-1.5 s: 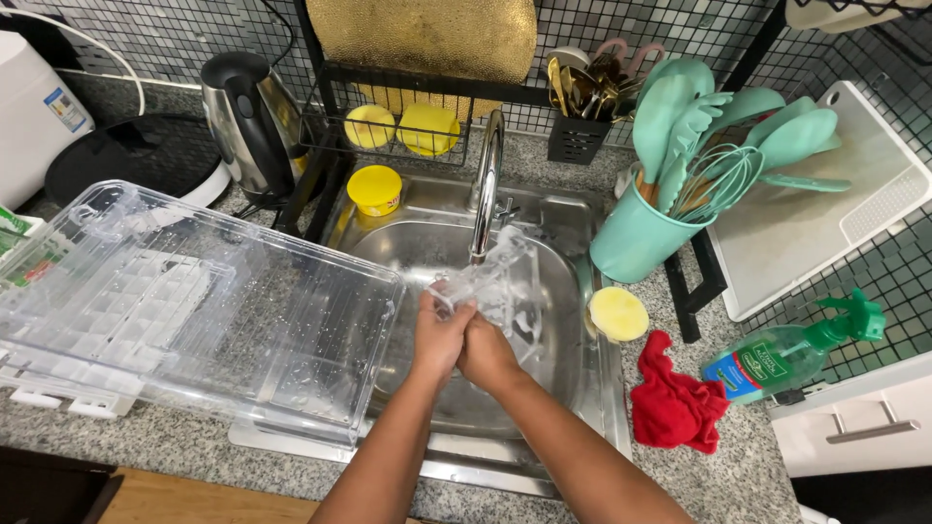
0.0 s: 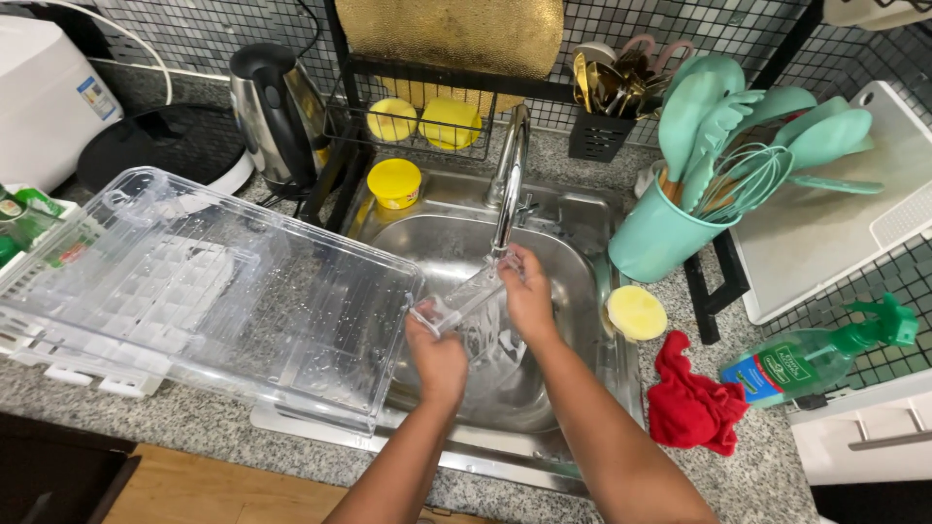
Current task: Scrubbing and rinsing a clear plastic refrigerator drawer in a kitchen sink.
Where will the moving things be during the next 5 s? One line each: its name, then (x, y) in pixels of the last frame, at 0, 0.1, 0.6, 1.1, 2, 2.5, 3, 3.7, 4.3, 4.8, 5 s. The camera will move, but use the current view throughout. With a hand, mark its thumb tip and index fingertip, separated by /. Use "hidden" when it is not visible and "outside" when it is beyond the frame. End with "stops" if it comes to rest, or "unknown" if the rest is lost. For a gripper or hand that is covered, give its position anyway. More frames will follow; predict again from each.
small clear plastic refrigerator bin: (472, 306) (469, 307) (468, 313) (468, 307) (520, 270) (525, 269) (516, 281) (511, 282) (516, 279) (512, 280) (505, 282)
left hand: (448, 333)/(434, 302) (446, 336)/(431, 304) (457, 342)/(437, 315) (460, 335)/(431, 311) (497, 309)/(476, 271) (495, 296)/(489, 262) (498, 286)/(499, 269) (499, 292)/(482, 276) (482, 302)/(447, 288) (462, 295)/(477, 305) (475, 293)/(487, 306)
right hand: (503, 265)/(509, 247) (499, 267)/(504, 248) (503, 260)/(506, 254) (503, 257)/(494, 244) (541, 260)/(534, 264) (540, 266)/(546, 260) (555, 265)/(548, 255) (580, 281)/(562, 276) (589, 282)/(573, 275) (587, 281)/(568, 275) (579, 277)/(564, 274)

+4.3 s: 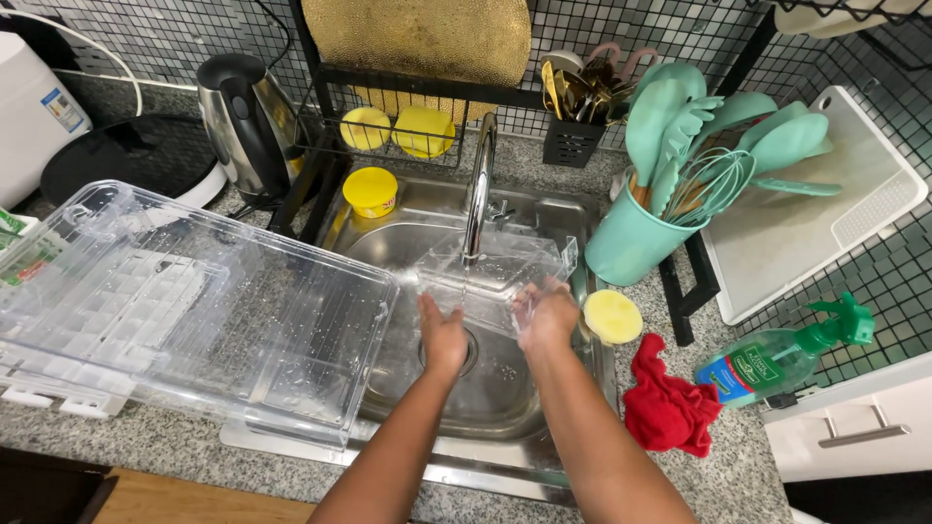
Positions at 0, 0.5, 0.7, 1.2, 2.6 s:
small clear plastic refrigerator bin: (491, 284) (486, 285) (479, 287) (472, 298) (464, 291)
left hand: (457, 307)/(423, 294) (437, 301)/(453, 310) (450, 299)/(463, 311) (444, 302)/(457, 320) (456, 306)/(460, 311)
right hand: (561, 285)/(546, 278) (558, 283)/(541, 278) (551, 280)/(536, 277) (528, 279)/(546, 277) (503, 301)/(483, 328)

